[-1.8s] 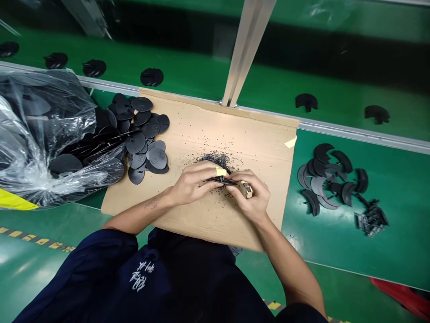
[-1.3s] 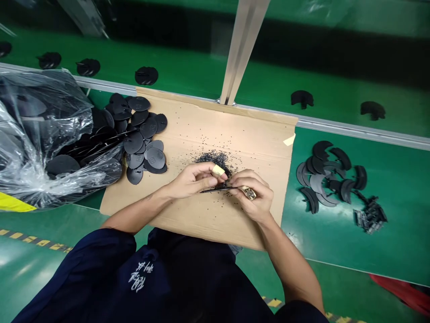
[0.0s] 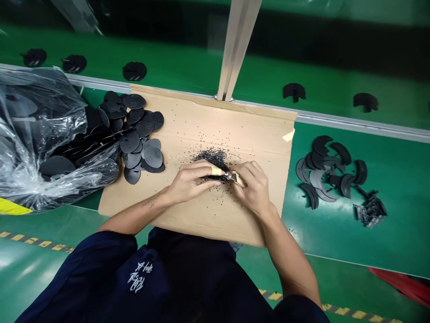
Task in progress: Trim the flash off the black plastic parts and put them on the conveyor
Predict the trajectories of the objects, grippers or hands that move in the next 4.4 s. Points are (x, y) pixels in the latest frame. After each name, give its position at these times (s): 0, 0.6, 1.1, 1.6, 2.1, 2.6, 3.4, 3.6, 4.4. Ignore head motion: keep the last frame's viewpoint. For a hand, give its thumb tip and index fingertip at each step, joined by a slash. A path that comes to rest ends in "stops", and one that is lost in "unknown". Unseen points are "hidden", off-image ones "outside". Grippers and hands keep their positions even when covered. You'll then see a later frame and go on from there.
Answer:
yellow-handled flush cutters: (234, 178) (233, 177) (240, 174) (248, 178) (235, 177) (235, 178) (231, 174) (240, 171) (239, 176)
black oval plastic assembly: (215, 178) (214, 179) (214, 172) (218, 173) (220, 178) (220, 179) (222, 181) (219, 171) (178, 72)
left hand: (222, 183)/(225, 174) (221, 182)/(224, 175) (217, 173)/(219, 165) (209, 171)/(222, 166) (216, 177)/(224, 170) (216, 178)/(224, 171) (215, 179)/(223, 176) (211, 171)/(219, 166) (170, 66)/(175, 68)
right hand: (234, 173)/(226, 171) (232, 169)/(232, 178) (228, 171)/(226, 164) (237, 170)/(232, 169) (237, 169)/(230, 167) (234, 169)/(231, 168) (237, 167)/(229, 165) (235, 169)/(229, 162) (245, 172)/(234, 166)

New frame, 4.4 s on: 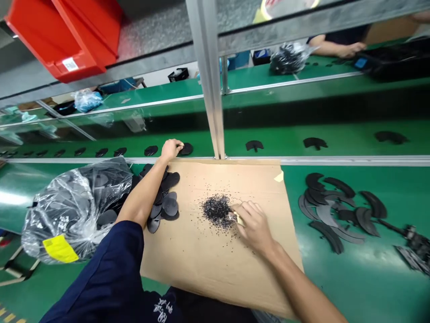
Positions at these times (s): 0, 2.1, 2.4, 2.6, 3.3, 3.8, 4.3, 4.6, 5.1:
yellow-handled flush cutters: (235, 217) (237, 221) (246, 220) (246, 212) (244, 212) (241, 214) (240, 222) stops
black oval plastic assembly: (185, 149) hidden (168, 157) stops
black crescent part with stem: (255, 144) (213, 209) (222, 216) (231, 212) (236, 213) (234, 213) (235, 221) stops
black plastic disc: hidden hidden (228, 221) (220, 212) (213, 208) (209, 208) (202, 210) stops
right hand: (240, 213)/(229, 208) (220, 217)/(226, 216) (230, 215)/(229, 212) (230, 206)/(232, 208) (227, 207)/(231, 209) (225, 209)/(229, 209) (225, 217)/(223, 214) stops

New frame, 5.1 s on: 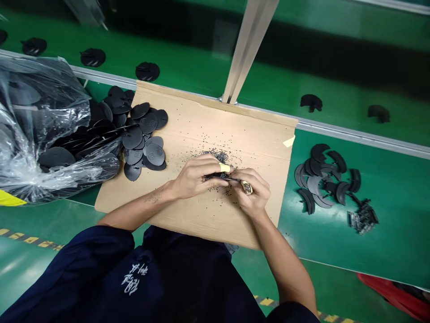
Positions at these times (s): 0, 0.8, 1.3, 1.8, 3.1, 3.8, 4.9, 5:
yellow-handled flush cutters: (247, 187) (245, 189) (244, 187) (243, 177) (234, 173) (237, 193) (236, 180) (236, 180)
black plastic disc: (216, 176) (218, 181) (226, 178) (217, 170) (221, 176) (220, 176) (224, 179) (224, 179)
left hand: (229, 183)/(234, 172) (221, 181)/(224, 180) (221, 180)/(228, 175) (221, 173)/(226, 167) (217, 173)/(228, 173) (208, 169)/(224, 168) (220, 178)/(228, 173) (220, 178)/(228, 173)
right hand: (230, 179)/(228, 177) (229, 183)/(227, 182) (232, 179)/(229, 178) (237, 173)/(231, 170) (238, 170)/(230, 165) (227, 184)/(225, 182) (236, 168)/(234, 168) (236, 168)/(235, 168)

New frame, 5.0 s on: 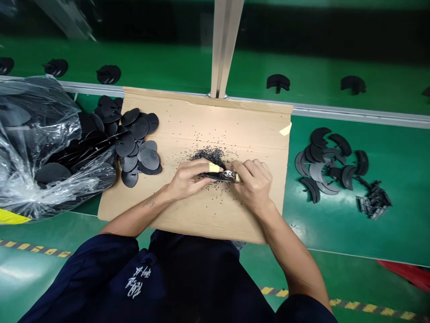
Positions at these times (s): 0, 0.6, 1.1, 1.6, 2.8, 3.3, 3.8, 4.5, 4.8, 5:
yellow-handled flush cutters: (232, 175) (233, 175) (237, 171) (237, 173) (248, 171) (251, 172) (254, 173) (248, 171) (246, 172) (244, 174)
black crescent part with stem: (220, 177) (223, 178) (217, 181) (203, 127) (160, 62) stops
black plastic disc: (211, 176) (213, 177) (207, 182) (194, 126) (151, 61) stops
black crescent part with stem: (278, 82) (278, 82) (278, 82) (278, 82) (278, 89) (238, 172) (243, 174) (231, 171) (228, 169) (226, 170)
black plastic disc: (130, 117) (130, 117) (130, 117) (130, 117) (130, 117) (153, 115) (178, 114) (218, 169) stops
left hand: (215, 175)/(222, 169) (216, 179)/(223, 171) (210, 166)/(218, 162) (194, 120)/(197, 123) (263, 88)/(265, 93) (166, 123)/(166, 121) (164, 108)/(167, 113) (220, 165)/(224, 152) (218, 165)/(226, 150) (218, 169)/(228, 155)
right hand: (231, 163)/(230, 164) (234, 164)/(232, 168) (231, 167)/(228, 162) (239, 169)/(229, 164) (245, 167)/(242, 159) (234, 165)/(230, 161) (236, 164)/(238, 170) (230, 163)/(236, 172) (228, 164)/(231, 170) (225, 167)/(228, 168)

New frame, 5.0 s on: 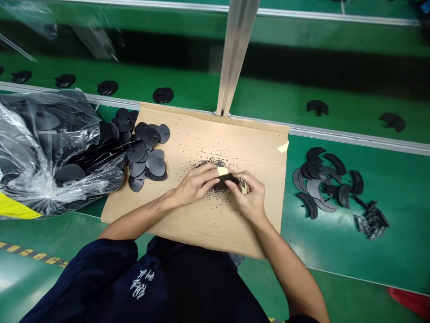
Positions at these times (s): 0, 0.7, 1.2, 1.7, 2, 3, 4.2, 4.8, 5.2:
yellow-handled flush cutters: (243, 186) (244, 190) (240, 192) (239, 193) (242, 192) (238, 208) (231, 185) (230, 187) (231, 182)
black crescent part with stem: (227, 180) (223, 180) (222, 182) (220, 184) (222, 184) (219, 196) (219, 184) stops
black plastic disc: (218, 181) (211, 179) (209, 180) (209, 184) (209, 181) (210, 197) (210, 183) (210, 183) (214, 183)
left hand: (219, 179)/(229, 167) (221, 181)/(223, 171) (220, 182)/(226, 173) (221, 187)/(225, 178) (219, 184)/(225, 173) (220, 193)/(223, 193) (219, 188)/(223, 180) (219, 188)/(223, 182) (216, 183)/(225, 179)
right hand: (226, 178)/(228, 179) (224, 183)/(227, 182) (224, 184)/(223, 182) (223, 185)/(221, 184) (225, 184)/(225, 184) (220, 197)/(223, 196) (231, 180)/(226, 176) (232, 179)/(227, 180) (234, 181)/(226, 174)

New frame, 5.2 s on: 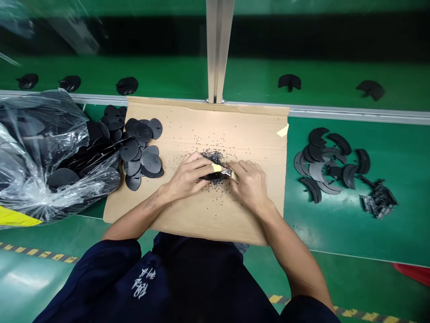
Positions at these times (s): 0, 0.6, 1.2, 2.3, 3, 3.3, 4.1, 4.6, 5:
yellow-handled flush cutters: (230, 172) (246, 182) (232, 176) (234, 171) (233, 171) (229, 173) (236, 175) (251, 171) (257, 166)
black crescent part with stem: (218, 175) (218, 176) (220, 178) (221, 174) (182, 82) (177, 85) (167, 85) stops
black plastic disc: (211, 175) (211, 175) (212, 177) (212, 173) (175, 85) (170, 87) (161, 85) stops
black crescent part with stem: (290, 82) (290, 82) (290, 82) (290, 82) (290, 82) (290, 82) (309, 84) (262, 200) (267, 193)
left hand: (214, 175)/(223, 169) (205, 170)/(218, 169) (211, 175)/(222, 170) (209, 171)/(216, 168) (173, 82)/(178, 84) (174, 84)/(176, 86) (269, 89)/(271, 93) (197, 145)/(200, 144) (171, 125)/(180, 124)
right hand: (233, 171)/(224, 165) (226, 177)/(224, 178) (233, 170)/(225, 167) (232, 170)/(224, 164) (228, 169)/(228, 164) (228, 175)/(226, 167) (242, 173)/(234, 158) (237, 163)/(236, 161) (238, 159)/(239, 162)

